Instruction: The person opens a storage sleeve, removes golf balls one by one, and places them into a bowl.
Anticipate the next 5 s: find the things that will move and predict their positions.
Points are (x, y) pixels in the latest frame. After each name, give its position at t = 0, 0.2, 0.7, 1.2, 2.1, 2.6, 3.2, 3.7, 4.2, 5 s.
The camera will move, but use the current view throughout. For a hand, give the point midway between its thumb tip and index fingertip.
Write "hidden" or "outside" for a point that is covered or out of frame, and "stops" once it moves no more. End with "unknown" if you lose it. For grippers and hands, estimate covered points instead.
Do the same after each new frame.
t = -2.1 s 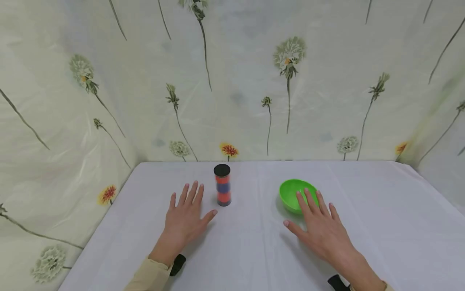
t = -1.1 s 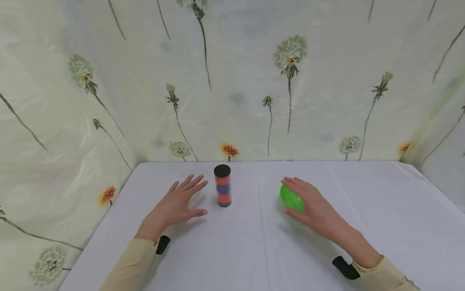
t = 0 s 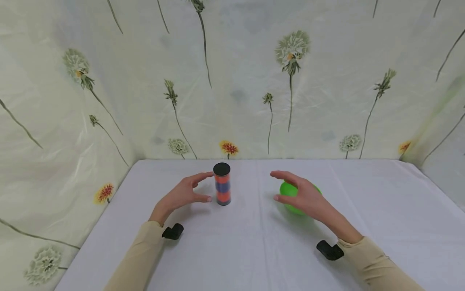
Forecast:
black round cap: (222, 169) (222, 169) (222, 169) (221, 169) (224, 166) (228, 166) (240, 168) (244, 174) (248, 178) (248, 182)
orange golf ball: (222, 178) (222, 178) (222, 178) (222, 178) (221, 175) (223, 174) (232, 173) (235, 177) (238, 182) (239, 185)
orange golf ball: (223, 196) (223, 196) (223, 196) (225, 197) (218, 197) (214, 194) (214, 187) stops
left hand: (222, 184) (224, 184) (231, 184) (235, 186) (233, 183) (232, 183) (236, 183) (236, 183) (237, 185) (234, 188)
right hand: (280, 184) (278, 183) (275, 180) (274, 179) (273, 177) (267, 177) (265, 177) (259, 176) (255, 178) (254, 182)

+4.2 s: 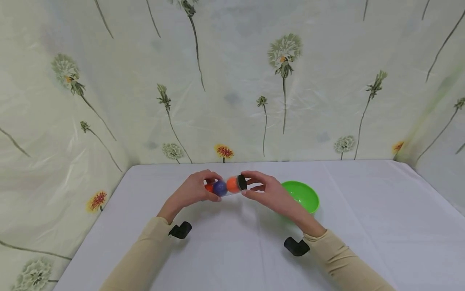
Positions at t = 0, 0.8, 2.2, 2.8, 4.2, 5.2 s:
clear plastic storage sleeve: (222, 188) (221, 189) (224, 193) (221, 188) (214, 188) (211, 188)
black round cap: (242, 183) (241, 187) hidden (436, 208) stops
orange golf ball: (233, 185) (234, 188) (237, 191) (231, 182) (218, 178) (216, 179)
blue golf ball: (220, 188) (220, 190) (222, 194) (219, 189) (213, 188) (211, 189)
right hand: (251, 181) (249, 185) (261, 181) (264, 187) (318, 181) (406, 184)

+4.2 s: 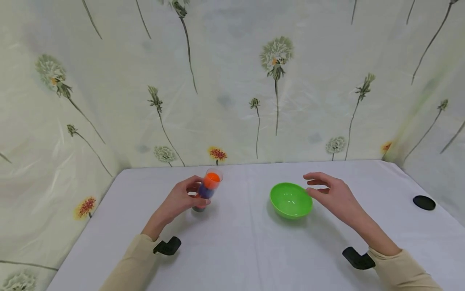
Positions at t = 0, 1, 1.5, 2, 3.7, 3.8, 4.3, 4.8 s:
black round cap: (424, 203) (424, 203) (424, 203) (428, 202) (418, 202) (413, 197) (369, 178) (323, 174)
right hand: (311, 182) (395, 183) (418, 193) (418, 197) (415, 192) (410, 189) (369, 174) (327, 169)

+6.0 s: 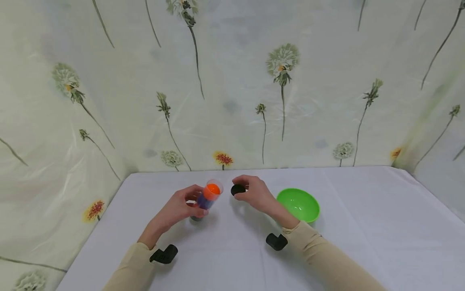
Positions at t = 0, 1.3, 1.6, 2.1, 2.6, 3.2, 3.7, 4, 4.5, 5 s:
orange golf ball: (211, 192) (220, 196) (221, 197) (223, 200) (224, 200) (230, 202) (239, 201) (240, 201) (255, 194) (274, 187)
blue golf ball: (205, 201) (208, 201) (208, 201) (209, 201) (210, 202) (215, 199) (222, 200) (210, 199) stops
orange golf ball: (198, 208) (196, 203) (197, 203) (198, 200) hidden hidden (207, 194) hidden hidden hidden
right hand: (242, 187) (242, 195) (240, 198) (240, 198) (241, 198) (240, 199) (242, 198) (245, 198) (259, 192) (278, 185)

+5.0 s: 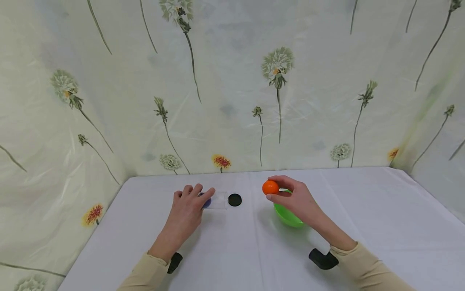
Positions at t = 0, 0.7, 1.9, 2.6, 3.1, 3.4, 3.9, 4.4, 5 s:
orange golf ball: (270, 188) (290, 199) (292, 206) stops
blue golf ball: (205, 200) (204, 202) (203, 203) (204, 202) (205, 202) (207, 202) (210, 202) (213, 201) (237, 205)
right hand: (275, 187) (293, 197) (297, 204) (293, 195) (271, 194) (260, 196) (243, 200) stops

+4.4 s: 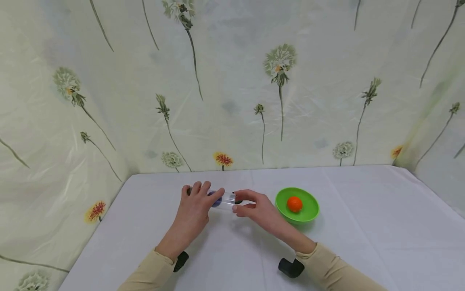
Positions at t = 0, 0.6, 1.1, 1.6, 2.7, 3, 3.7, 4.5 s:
blue golf ball: (215, 199) (239, 203) (241, 202) (250, 203) (287, 197) (287, 200) (287, 207) (287, 207)
orange golf ball: hidden (223, 201) (213, 201) hidden hidden hidden hidden hidden
right hand: (242, 199) (244, 199) (246, 199) (255, 200) (291, 194) (293, 198) (294, 200) (270, 192)

